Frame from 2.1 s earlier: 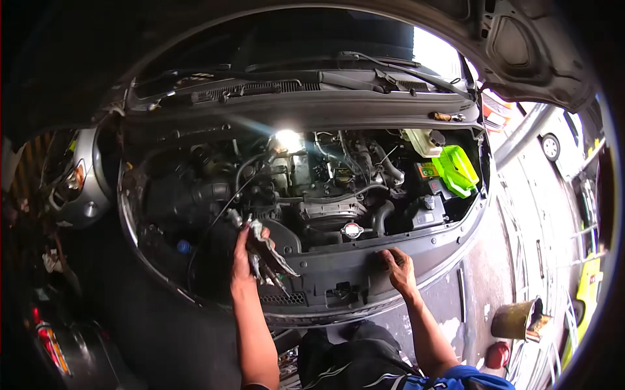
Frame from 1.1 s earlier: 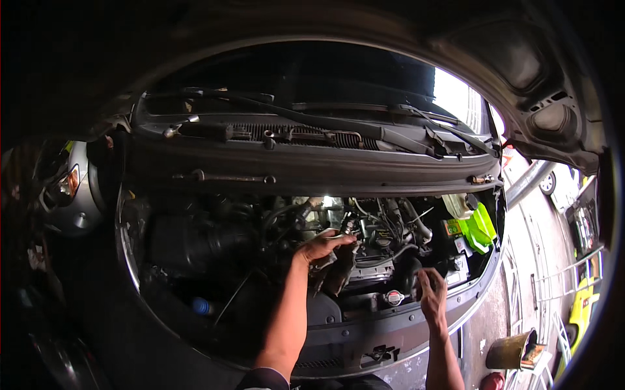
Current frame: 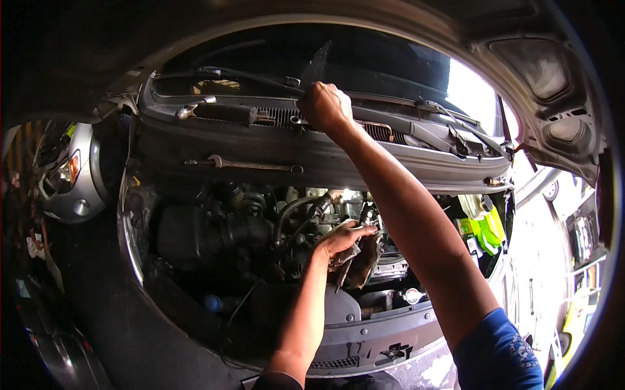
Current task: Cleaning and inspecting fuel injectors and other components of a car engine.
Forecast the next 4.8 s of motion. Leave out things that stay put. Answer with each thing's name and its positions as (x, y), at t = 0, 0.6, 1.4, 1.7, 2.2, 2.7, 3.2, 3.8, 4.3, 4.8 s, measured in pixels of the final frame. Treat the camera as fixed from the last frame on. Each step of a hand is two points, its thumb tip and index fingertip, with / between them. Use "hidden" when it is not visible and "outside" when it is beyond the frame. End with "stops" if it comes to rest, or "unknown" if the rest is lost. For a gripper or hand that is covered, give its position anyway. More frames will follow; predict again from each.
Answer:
metal fuel injector: (357, 242) (355, 239) outside outside outside outside outside stops
dirty grey rag: (359, 259) (355, 259) outside outside outside outside outside stops
thin bent metal pick tool: (314, 105) (457, 276) (490, 381) outside outside outside outside outside (491, 388) outside
left hand: (374, 228)/(369, 234) (371, 226)/(370, 228) outside/(445, 389) outside outside outside outside outside outside outside
right hand: (304, 103)/(311, 104) (456, 273)/(452, 282) (491, 383)/(488, 379) outside/(491, 389) outside unknown

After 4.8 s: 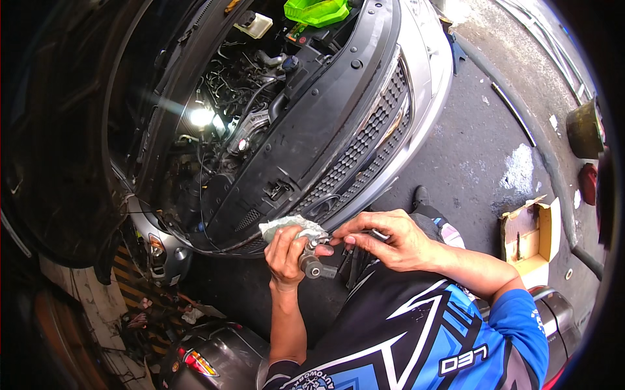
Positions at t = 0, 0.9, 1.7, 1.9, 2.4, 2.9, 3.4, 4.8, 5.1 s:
metal fuel injector: (311, 262) (309, 265) (309, 264) (308, 263) (307, 262) (306, 263) (306, 263) (308, 278) (308, 280)
thin bent metal pick tool: (357, 235) (354, 240) (355, 238) (354, 239) (354, 236) (354, 238) (354, 242) (354, 248) (355, 240)
left hand: (333, 245)/(303, 239) (330, 248)/(301, 243) (330, 248)/(301, 243) (330, 246)/(300, 242) (330, 245)/(301, 241) (330, 247)/(300, 241) (331, 246)/(300, 242) (313, 248)/(298, 250) (317, 248)/(299, 250)
right hand: (351, 240)/(340, 234) (347, 246)/(338, 240) (348, 244)/(338, 235) (347, 246)/(335, 235) (347, 245)/(336, 236) (347, 243)/(337, 233) (346, 248)/(336, 240) (348, 253)/(339, 251) (350, 244)/(339, 247)

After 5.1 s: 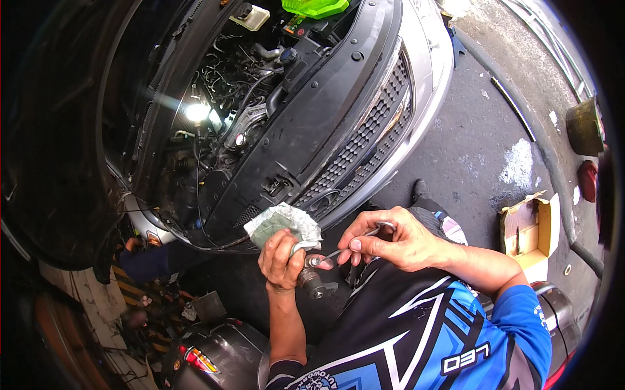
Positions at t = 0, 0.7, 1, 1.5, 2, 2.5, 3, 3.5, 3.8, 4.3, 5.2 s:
metal fuel injector: (311, 279) (305, 253) (305, 259) (312, 267) (305, 256) (277, 245) (256, 248) (245, 248) (240, 245) (217, 211) (271, 150)
dirty grey rag: (283, 223) (288, 226) (292, 226) (285, 230) (290, 234) (269, 240) hidden hidden hidden (217, 226) (266, 176)
thin bent metal pick tool: (359, 239) (393, 188) (366, 211) (328, 225) (343, 205) (308, 140) (162, 54) (167, 77) (161, 75) hidden hidden
left hand: (319, 246)/(301, 249) (326, 235)/(297, 234) (329, 239)/(300, 236) (334, 250)/(306, 242) (324, 240)/(300, 237) (284, 247)/(274, 242) (262, 250)/(251, 245) (248, 248)/(243, 243) (244, 245)/(237, 243) (209, 213)/(224, 213) (266, 164)/(261, 149)
right hand: (354, 243)/(343, 246) (382, 189)/(381, 182) (358, 220)/(355, 213) (316, 240)/(316, 245) (331, 215)/(333, 211) (295, 143)/(297, 136) (166, 59)/(162, 60) (166, 81)/(165, 77) (161, 82)/(160, 72) (222, 227)/(222, 219) (274, 152)/(276, 153)

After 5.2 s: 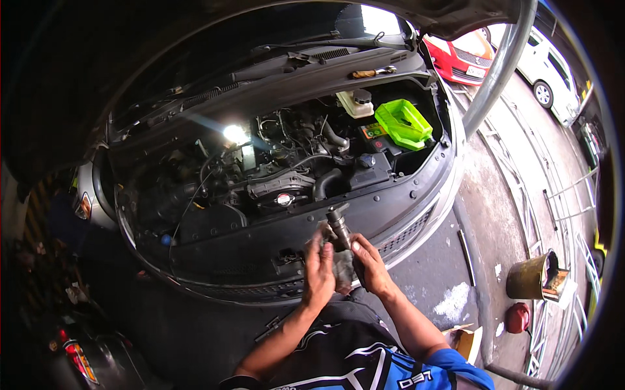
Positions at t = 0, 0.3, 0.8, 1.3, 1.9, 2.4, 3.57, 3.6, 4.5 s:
metal fuel injector: (344, 237) (366, 241) (356, 245) (358, 255) (364, 256) (361, 250) (251, 241) (246, 240) (234, 146)
dirty grey rag: (334, 257) (330, 244) (349, 264) (332, 274) (340, 274) (245, 238) (235, 238) stops
left hand: (329, 245)/(322, 227) (302, 236)/(303, 215) (334, 239)/(342, 237) (309, 256)/(321, 251) (319, 259)/(327, 249) (237, 242)/(237, 229) (239, 242)/(238, 230) (232, 240)/(232, 229) (225, 145)/(221, 138)
right hand: (352, 242)/(341, 240) (374, 237)/(357, 241) (365, 246)/(348, 251) (369, 251)/(352, 268) (376, 250)/(360, 269) (371, 249)/(349, 255) (278, 255)/(275, 240) (279, 254)/(276, 239) (274, 150)/(279, 138)

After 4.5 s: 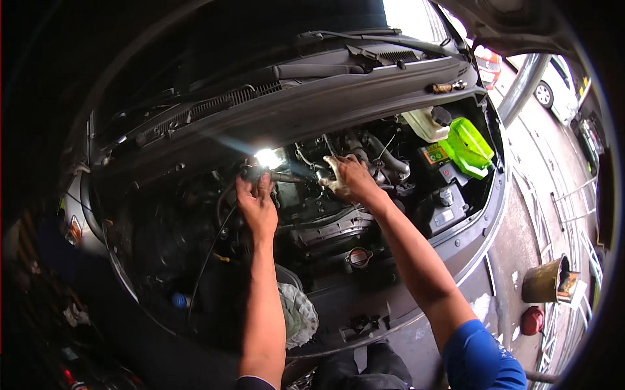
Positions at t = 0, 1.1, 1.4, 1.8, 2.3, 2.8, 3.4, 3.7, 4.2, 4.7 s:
metal fuel injector: (276, 176) (274, 184) (273, 183) (276, 180) (295, 169) (302, 165) (311, 173) (311, 176) stops
left hand: (263, 175)/(255, 164) (245, 185)/(249, 176) (243, 185)/(242, 176) (258, 182)/(255, 174) (290, 167)/(280, 157) (309, 171)/(299, 165) (319, 179)/(306, 170) (320, 182)/(312, 172) (317, 184)/(309, 174) (316, 186)/(311, 177)
right hand: (327, 178)/(331, 162) (323, 180)/(324, 177) (335, 153)/(334, 153) (351, 134)/(347, 141) (351, 133)/(346, 136) (354, 132)/(349, 135) (357, 131)/(351, 134) (356, 132)/(349, 134) (358, 134)/(349, 135) (351, 134)/(346, 139)

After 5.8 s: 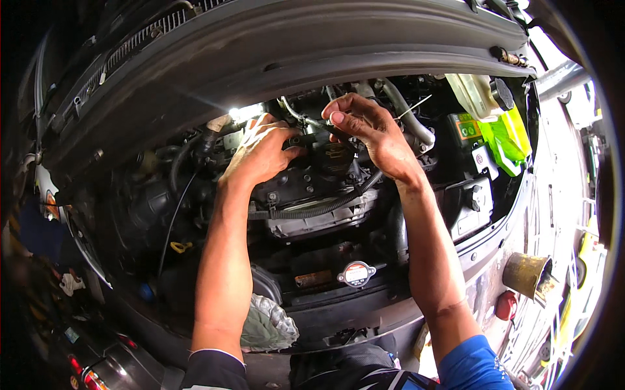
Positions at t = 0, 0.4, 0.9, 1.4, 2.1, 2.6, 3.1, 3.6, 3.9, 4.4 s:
metal fuel injector: (295, 143) (295, 143) (297, 139) (297, 139) (297, 139) (288, 144) (290, 133) (284, 137) hidden hidden
left hand: (301, 152)/(300, 136) (298, 151)/(297, 138) (293, 141)/(292, 130) (246, 99)/(245, 97) (287, 131)/(284, 127) (296, 148)/(294, 139) (293, 126)/(290, 124) (285, 129)/(273, 136) (265, 123)/(259, 127) (266, 225)/(252, 210)
right hand: (334, 114)/(327, 117) (329, 116)/(325, 120) (335, 129)/(332, 120) (340, 114)/(338, 106) (342, 113)/(340, 106) (329, 135)/(330, 121) (571, 94)/(562, 84) (527, 127)/(525, 125) (527, 129)/(524, 124) (510, 116)/(507, 112)

